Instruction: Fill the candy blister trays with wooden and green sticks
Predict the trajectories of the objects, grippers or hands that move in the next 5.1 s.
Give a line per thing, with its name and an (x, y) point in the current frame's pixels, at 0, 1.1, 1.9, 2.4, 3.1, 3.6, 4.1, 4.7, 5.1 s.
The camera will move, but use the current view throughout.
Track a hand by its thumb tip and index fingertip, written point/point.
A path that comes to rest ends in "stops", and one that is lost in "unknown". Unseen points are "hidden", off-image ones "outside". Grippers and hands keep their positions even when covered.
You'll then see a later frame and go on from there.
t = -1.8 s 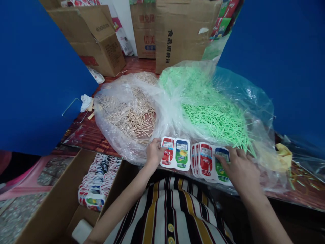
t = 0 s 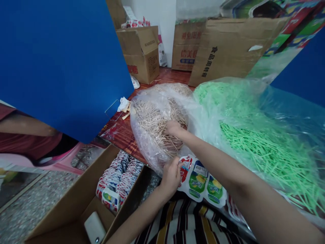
left hand: (180, 164)/(182, 169) (181, 163)/(182, 165) (181, 162)/(182, 164) (181, 162)/(181, 164) (181, 162)/(183, 165) (181, 162)/(182, 164) (181, 162)/(182, 165) (180, 161)/(181, 164) (180, 160)/(180, 162)
right hand: (164, 131)/(167, 128) (176, 134)/(177, 133) (171, 143)/(171, 141) (176, 128)/(174, 134) (181, 125)/(179, 128) (176, 131)/(175, 134) (171, 135)/(171, 137) (171, 139)/(173, 140) (172, 139)/(172, 140)

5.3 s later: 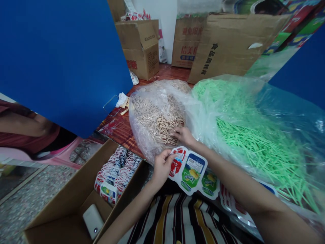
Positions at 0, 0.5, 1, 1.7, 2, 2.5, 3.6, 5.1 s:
red and green twin candy pouch: (186, 169) (186, 169) (183, 166) (189, 171) (190, 172) (192, 172) (186, 168) (192, 170)
bunch of wooden sticks: (175, 134) (178, 127) (187, 130) (189, 139) (191, 138) (191, 142) hidden hidden
left hand: (176, 154)/(177, 156) (176, 154)/(177, 156) (173, 152)/(174, 153) (179, 155)/(179, 156) (181, 156)/(181, 157) (183, 156)/(183, 156) (176, 154)/(175, 156) (185, 156)/(183, 157)
right hand: (169, 134)/(170, 135) (172, 127)/(174, 127) (185, 129)/(184, 127) (186, 142)/(187, 140) (190, 138)/(191, 136) (188, 147)/(188, 146) (179, 136)/(177, 138) (200, 148)/(197, 145)

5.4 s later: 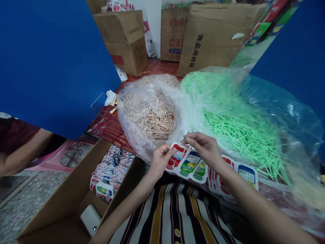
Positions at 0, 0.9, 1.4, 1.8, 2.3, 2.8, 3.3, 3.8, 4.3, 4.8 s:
red and green twin candy pouch: (183, 161) (187, 164) (192, 164) (193, 162) (195, 156) (201, 163) (185, 165) (169, 154) (175, 157) (181, 159)
bunch of wooden sticks: hidden hidden hidden hidden (190, 163) (198, 170) hidden hidden hidden hidden
left hand: (176, 149)/(176, 151) (179, 149)/(176, 150) (189, 161)/(185, 158) (191, 159)/(188, 156) (182, 158)/(187, 156) (188, 161)/(197, 159) (176, 164)/(181, 159) (160, 154)/(158, 155) (165, 153)/(165, 152) (172, 154)/(172, 153)
right hand: (188, 139)/(185, 137) (187, 155)/(184, 151) (191, 154)/(189, 147) (199, 154)/(197, 154) (214, 171)/(205, 168) (210, 175)/(200, 171) (208, 162)/(195, 161) (166, 132)/(166, 134) (173, 128)/(175, 114) (181, 140)/(180, 134)

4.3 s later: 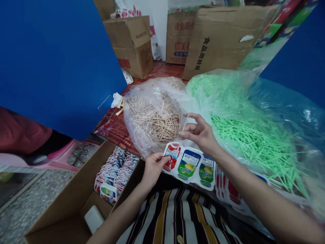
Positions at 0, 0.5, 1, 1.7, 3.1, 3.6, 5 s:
red and green twin candy pouch: (181, 162) (188, 165) (190, 168) (195, 161) (207, 169) (203, 168) (208, 169)
bunch of green sticks: hidden hidden hidden hidden hidden (259, 136) (264, 141)
left hand: (170, 157)/(171, 156) (179, 159)/(178, 158) (180, 160)/(178, 160) (200, 158)/(195, 153) (215, 167)/(210, 163) (211, 165)/(205, 162) (215, 167)/(209, 164)
right hand: (180, 133)/(183, 119) (188, 146)/(188, 139) (190, 163)/(181, 152) (206, 151)/(205, 155) (252, 133)/(251, 130) (253, 137)/(257, 141) (257, 139)/(248, 142)

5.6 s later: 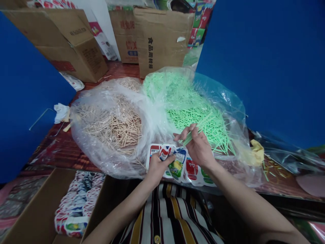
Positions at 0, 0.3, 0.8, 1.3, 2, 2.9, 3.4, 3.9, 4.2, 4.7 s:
red and green twin candy pouch: (172, 161) (167, 160) (166, 159) (166, 160) (165, 161) (184, 165) (200, 164) (196, 168) stops
red and green twin candy pouch: (157, 155) (157, 155) (157, 155) (157, 155) (157, 155) (157, 155) (162, 160) (159, 162) (156, 163) (147, 165)
bunch of green sticks: (192, 134) (181, 141) (174, 142) hidden hidden hidden hidden hidden hidden hidden
left hand: (176, 156)/(174, 154) (174, 153)/(172, 148) (170, 152)/(169, 151) (168, 152)/(166, 156) (167, 153)/(166, 153) (182, 164)/(182, 159) (155, 155)/(148, 156) (150, 153)/(151, 156) (149, 151)/(150, 156) (142, 154)/(142, 159)
right hand: (194, 128)/(189, 131) (182, 137)/(176, 140) (178, 135)/(168, 137) (199, 119)/(187, 118) (171, 159)/(172, 148) (190, 169)/(192, 157) (204, 159)/(212, 146) (163, 150)/(160, 143) (153, 147)/(154, 149) (136, 140)/(141, 144)

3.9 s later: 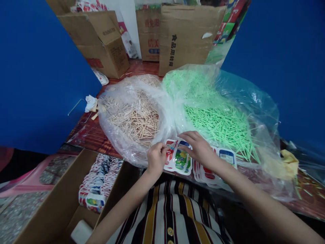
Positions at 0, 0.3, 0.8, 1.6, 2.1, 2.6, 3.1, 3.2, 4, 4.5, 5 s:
red and green twin candy pouch: (177, 157) (174, 156) (165, 156) (156, 160) (154, 161) (157, 160) (150, 153) (150, 152) (150, 149) stops
bunch of wooden sticks: hidden hidden hidden hidden hidden (148, 132) (151, 121) (151, 122) (147, 122) (150, 121) (146, 127)
left hand: (167, 148)/(167, 150) (168, 145)/(167, 150) (161, 146)/(160, 151) (153, 150)/(154, 154) (150, 151)/(152, 155) (153, 150)/(154, 153) (146, 146)/(148, 148) (146, 145)/(147, 147) (145, 142)/(147, 144) stops
right hand: (181, 146)/(178, 139) (171, 141)/(172, 144) (157, 133)/(160, 137) (141, 129)/(142, 130) (144, 129)/(145, 129) (147, 130)/(148, 131) (146, 117)/(148, 124) (147, 116)/(148, 122) (143, 120)/(140, 127) (146, 117)/(146, 121) (142, 129)/(139, 130)

